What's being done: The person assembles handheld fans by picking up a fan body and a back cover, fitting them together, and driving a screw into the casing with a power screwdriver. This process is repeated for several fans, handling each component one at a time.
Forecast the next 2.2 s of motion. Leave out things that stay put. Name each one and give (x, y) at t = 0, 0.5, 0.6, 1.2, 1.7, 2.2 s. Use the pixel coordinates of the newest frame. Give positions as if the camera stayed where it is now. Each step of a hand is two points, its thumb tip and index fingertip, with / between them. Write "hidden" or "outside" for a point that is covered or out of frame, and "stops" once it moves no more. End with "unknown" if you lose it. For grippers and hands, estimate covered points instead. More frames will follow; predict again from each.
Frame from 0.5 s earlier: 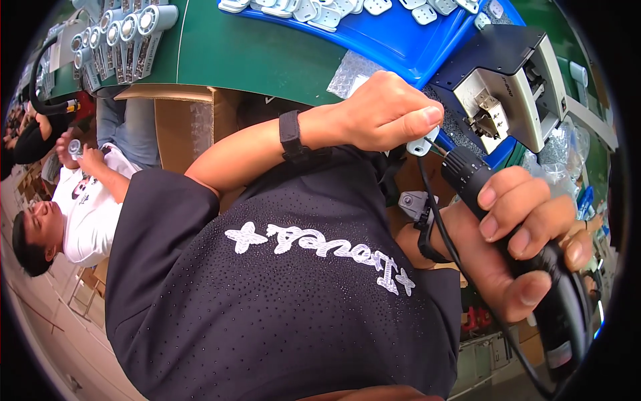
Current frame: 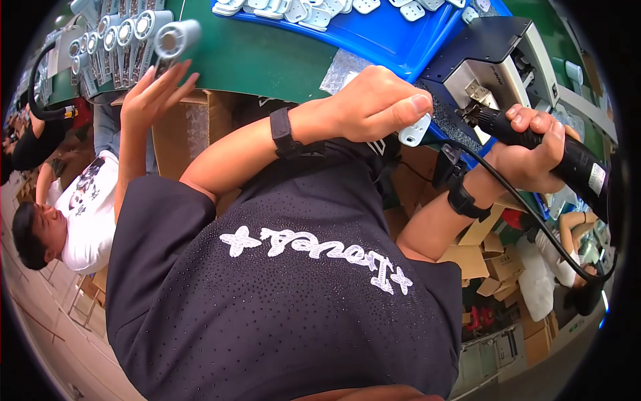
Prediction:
black power screwdriver: (549, 150) (550, 161) (543, 182) (530, 211) (534, 194) (304, 6)
light blue handheld fan with cover: (412, 126) (413, 127) (413, 128) (407, 131) (374, 104) hidden
left hand: (427, 107)/(403, 117) (425, 107)/(411, 119) (427, 103)/(410, 115) (422, 119)/(418, 118) (376, 114)/(375, 78) outside
right hand: (558, 127)/(559, 123) (560, 152)/(569, 135) (565, 187)/(575, 159) (563, 264)/(592, 199) (562, 201)/(589, 157) (318, 32)/outside

